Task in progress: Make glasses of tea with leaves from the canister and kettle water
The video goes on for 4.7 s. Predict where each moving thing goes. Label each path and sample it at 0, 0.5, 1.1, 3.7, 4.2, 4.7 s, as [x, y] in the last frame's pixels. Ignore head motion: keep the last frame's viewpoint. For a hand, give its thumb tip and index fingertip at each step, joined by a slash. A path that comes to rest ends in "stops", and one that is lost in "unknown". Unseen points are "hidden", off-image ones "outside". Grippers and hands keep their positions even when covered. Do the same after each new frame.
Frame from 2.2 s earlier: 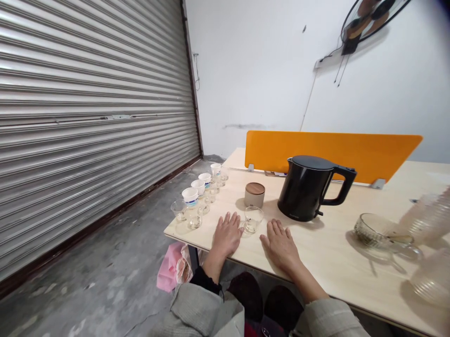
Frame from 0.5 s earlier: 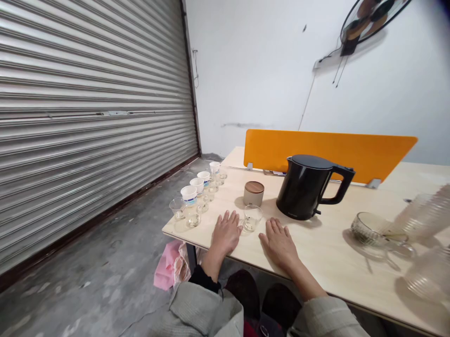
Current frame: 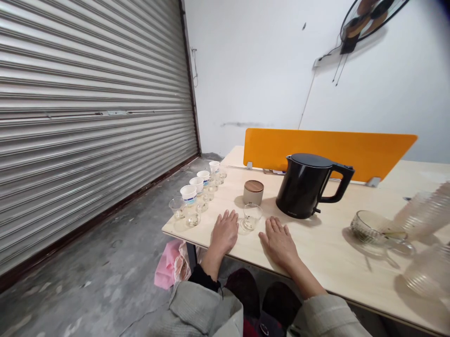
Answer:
clear plastic cup: [251, 216] [251, 216] [251, 216] hidden hidden [233, 176]

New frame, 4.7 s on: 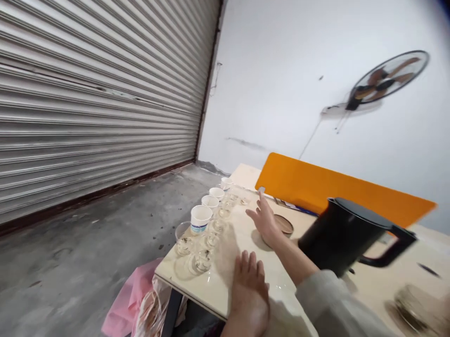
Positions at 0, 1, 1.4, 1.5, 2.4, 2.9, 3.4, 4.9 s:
clear plastic cup: hidden outside outside outside outside outside [334, 336] [307, 318]
left hand: [269, 282]/[261, 262] [255, 288]/[254, 268] [251, 289]/[252, 269] [251, 289]/[252, 269] [252, 289]/[251, 268] [276, 299]/[270, 268] outside/[321, 308] outside/[297, 295]
right hand: [245, 208]/[254, 192] outside outside outside outside outside outside outside

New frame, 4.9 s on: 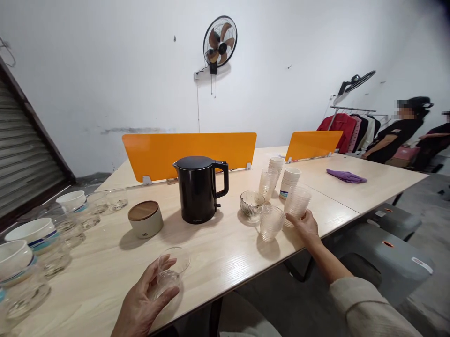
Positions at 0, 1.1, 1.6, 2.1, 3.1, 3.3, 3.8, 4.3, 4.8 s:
clear plastic cup: [171, 269] [172, 269] [171, 269] [172, 269] [172, 270] [170, 271] [167, 271] [158, 266] [141, 265]
stack of clear plastic cups: [297, 205] [281, 217] stops
stack of clear plastic cups: [267, 185] [267, 185] [267, 185] [265, 187] [269, 191] [271, 195] [280, 199] [264, 203] [264, 203]
left hand: [175, 282]/[167, 256] [176, 282]/[168, 256] [175, 284]/[169, 256] [175, 285]/[170, 256] [176, 285]/[171, 256] [175, 285]/[171, 255] [175, 284]/[169, 255] [170, 278]/[161, 252] [154, 271]/[138, 252]
right hand: [286, 213]/[297, 213] [292, 179]/[319, 160] [258, 172]/[273, 159] [258, 177]/[265, 170] [263, 181]/[268, 173] [266, 184]/[271, 178] [264, 185]/[270, 176] [256, 172]/[263, 150] [160, 266]/[159, 246]

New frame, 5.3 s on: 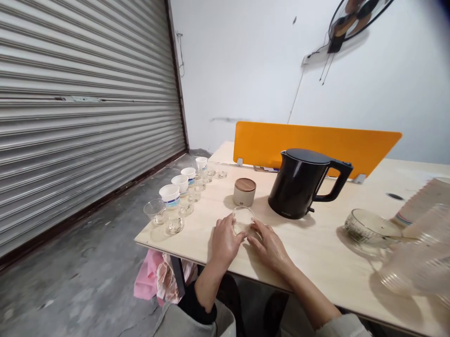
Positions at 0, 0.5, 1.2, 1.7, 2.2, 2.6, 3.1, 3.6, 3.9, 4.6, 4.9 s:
beige ceramic tea canister: [244, 196] [244, 196] [247, 195] [273, 241] [237, 254] [236, 252] [241, 250] stops
round wooden lid: [245, 184] [245, 184] [249, 185] [281, 228] [240, 241] [240, 239] [290, 236] [292, 250] stops
small gold spoon: [392, 237] [392, 237] [392, 237] [392, 237] [392, 237] [392, 237] [392, 237] [392, 237] [394, 234] [396, 226] [398, 222]
left hand: [243, 233]/[237, 216] [240, 233]/[230, 212] [227, 227]/[228, 218] [225, 236]/[222, 224] [251, 270]/[231, 228] [249, 259]/[232, 227] [249, 266]/[230, 230] stops
right hand: [251, 236]/[249, 219] [261, 199]/[266, 184] [243, 191]/[251, 177] [272, 233]/[282, 210] [229, 254]/[243, 220] [230, 248]/[242, 223] [282, 242]/[292, 220] [292, 254]/[303, 232] [417, 222]/[419, 213] unknown

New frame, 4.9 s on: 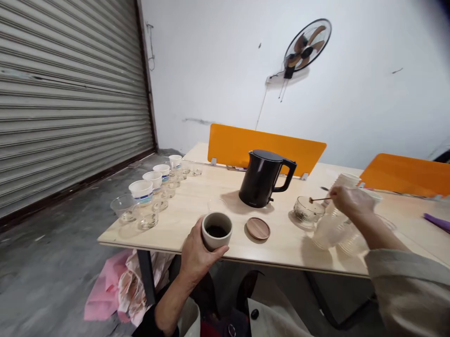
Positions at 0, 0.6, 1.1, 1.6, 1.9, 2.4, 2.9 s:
small gold spoon: [320, 199] [239, 214] [221, 226] [223, 217] [220, 225] [226, 212] [233, 196]
right hand: [325, 195]/[326, 198] [263, 214]/[259, 214] [235, 224]/[232, 229] [242, 209]/[247, 221] [234, 219]/[233, 227] [245, 205]/[247, 215] [252, 191]/[254, 199]

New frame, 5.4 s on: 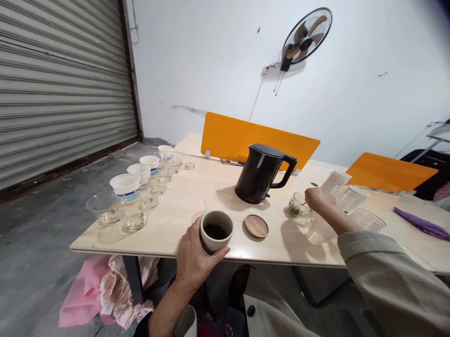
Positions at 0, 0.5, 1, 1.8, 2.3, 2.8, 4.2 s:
beige ceramic tea canister: [216, 233] [216, 233] [216, 232] [209, 238] [234, 228] [225, 179] [216, 181]
round wooden lid: [256, 226] [256, 226] [258, 217] [214, 231] [244, 214] [231, 168] [218, 170]
left hand: [222, 244]/[202, 216] [222, 244]/[202, 215] [225, 245]/[204, 214] [225, 246]/[207, 215] [221, 250]/[205, 214] [196, 222]/[194, 212] [209, 216]/[205, 205]

